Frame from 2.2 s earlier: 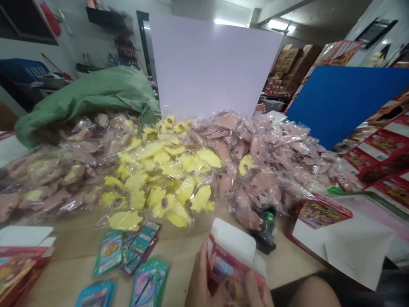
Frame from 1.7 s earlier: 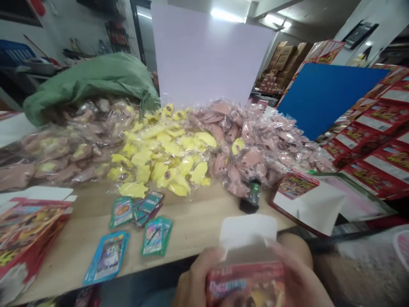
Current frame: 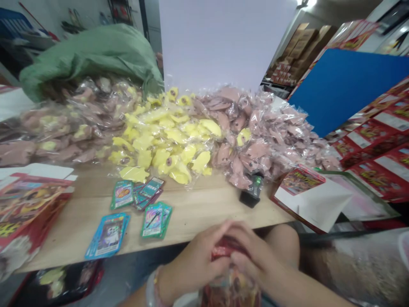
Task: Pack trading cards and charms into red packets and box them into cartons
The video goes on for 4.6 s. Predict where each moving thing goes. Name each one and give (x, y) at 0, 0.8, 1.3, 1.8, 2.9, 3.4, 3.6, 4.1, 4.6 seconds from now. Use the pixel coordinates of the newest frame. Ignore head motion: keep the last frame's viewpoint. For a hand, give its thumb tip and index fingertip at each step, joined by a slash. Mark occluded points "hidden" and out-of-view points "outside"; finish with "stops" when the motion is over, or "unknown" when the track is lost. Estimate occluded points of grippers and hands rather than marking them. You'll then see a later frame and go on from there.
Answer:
red packet box: (230, 277) (230, 186) (224, 177) (265, 177) (239, 185) (209, 227) (216, 214) (216, 214) (223, 214)
pink charm in clear bag: (239, 177) (254, 178) hidden hidden hidden hidden hidden hidden hidden
small bunch of trading cards: hidden hidden hidden hidden hidden (153, 218) (153, 218) (151, 218) (268, 194)
left hand: (228, 264)/(232, 223) (219, 194)/(229, 182) (214, 184)/(223, 173) (252, 160)/(258, 163) (231, 194)/(241, 180) (127, 240)/(131, 217) (110, 252)/(126, 231) (100, 238)/(112, 233) (224, 233)/(239, 217)
right hand: (241, 263)/(223, 242) (268, 160)/(269, 166) (271, 153)/(274, 150) unknown

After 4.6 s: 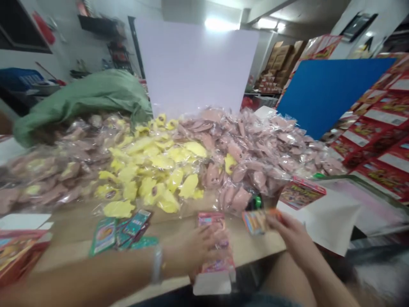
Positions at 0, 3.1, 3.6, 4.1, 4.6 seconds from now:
red packet box: (214, 249) hidden hidden outside outside

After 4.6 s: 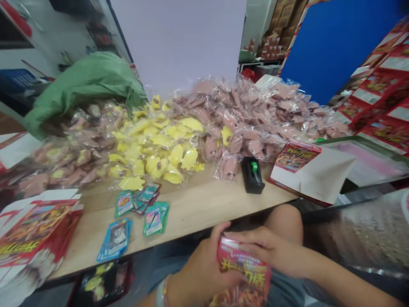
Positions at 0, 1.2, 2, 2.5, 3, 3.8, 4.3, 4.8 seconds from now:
red packet box: (243, 275) (225, 189) (227, 187) (278, 160) (350, 122) (334, 156) (329, 166) (329, 166)
red packet box: (35, 229) (35, 229) (35, 229) (144, 197) (225, 173) (283, 166) (280, 172) (232, 241)
left hand: (242, 280)/(229, 224) (219, 190)/(222, 182) (222, 201)/(223, 190) unknown
right hand: (242, 244)/(224, 237) (260, 179)/(260, 182) (226, 193)/(229, 188) unknown

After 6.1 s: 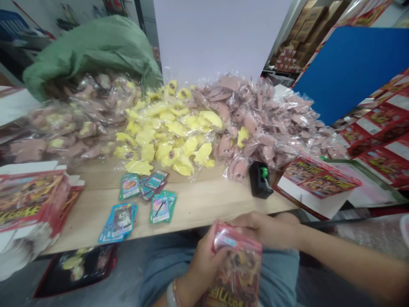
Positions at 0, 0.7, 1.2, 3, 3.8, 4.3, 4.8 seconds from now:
red packet box: (236, 266) (242, 191) (239, 183) (229, 211) (227, 188) (243, 208) (252, 247)
small bunch of trading cards with bagged charm: hidden hidden hidden (242, 173) (256, 184) hidden hidden
left hand: (229, 248)/(217, 218) (231, 195)/(241, 185) (229, 193)/(239, 181) (218, 219)/(242, 207) (227, 204)/(223, 172) (247, 225)/(229, 181) (241, 255)/(234, 215)
right hand: (236, 240)/(226, 243) (268, 184)/(270, 186) (240, 187)/(238, 200) (246, 171)/(244, 172) (266, 179)/(267, 184) (255, 199)/(247, 203) (291, 227)/(280, 211)

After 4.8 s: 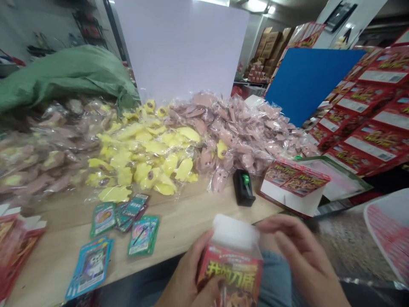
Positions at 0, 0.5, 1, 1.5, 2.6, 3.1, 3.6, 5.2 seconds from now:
red packet box: (230, 271) (225, 280) (208, 287) (217, 202) hidden hidden (315, 175) (303, 181)
red packet box: hidden outside outside outside outside (152, 231) (257, 214) (234, 263)
left hand: (219, 283)/(211, 236) (217, 278)/(195, 230) (213, 295)/(199, 234) (216, 206)/(225, 195) (109, 212)/(98, 192) unknown
right hand: (262, 243)/(253, 225) (223, 255)/(212, 253) (215, 294)/(197, 267) (248, 190)/(248, 194) unknown

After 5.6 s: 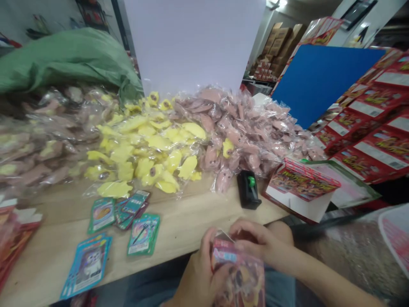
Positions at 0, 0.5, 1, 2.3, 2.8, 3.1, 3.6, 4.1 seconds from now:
red packet box: (238, 275) (233, 289) (224, 295) hidden (209, 229) (209, 229) (215, 236) (220, 236)
small bunch of trading cards: hidden hidden hidden (148, 229) (148, 229) (144, 235) (233, 236) (219, 188)
left hand: (226, 263)/(214, 233) (224, 267)/(215, 236) (216, 269)/(224, 231) (201, 235)/(204, 206) unknown
right hand: (240, 245)/(228, 238) (226, 255)/(212, 243) (241, 245)/(234, 225) unknown

